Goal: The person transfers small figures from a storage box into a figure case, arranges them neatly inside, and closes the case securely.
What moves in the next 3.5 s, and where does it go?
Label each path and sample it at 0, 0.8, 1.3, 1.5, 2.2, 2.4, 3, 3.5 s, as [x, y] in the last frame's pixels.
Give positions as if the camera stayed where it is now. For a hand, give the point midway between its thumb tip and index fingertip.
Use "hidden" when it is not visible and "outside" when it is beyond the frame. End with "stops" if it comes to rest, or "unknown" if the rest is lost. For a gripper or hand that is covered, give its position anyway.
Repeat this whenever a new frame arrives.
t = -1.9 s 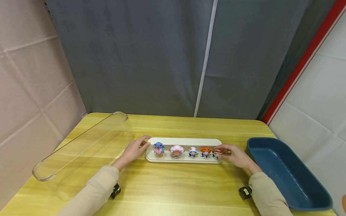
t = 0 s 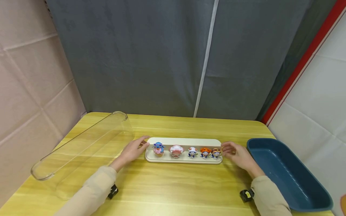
left hand: [149, 141] [125, 124] [106, 131] [101, 134] [97, 135] [98, 135] [101, 130] unknown
right hand: [223, 152] [224, 155] [223, 159] [223, 160] stops

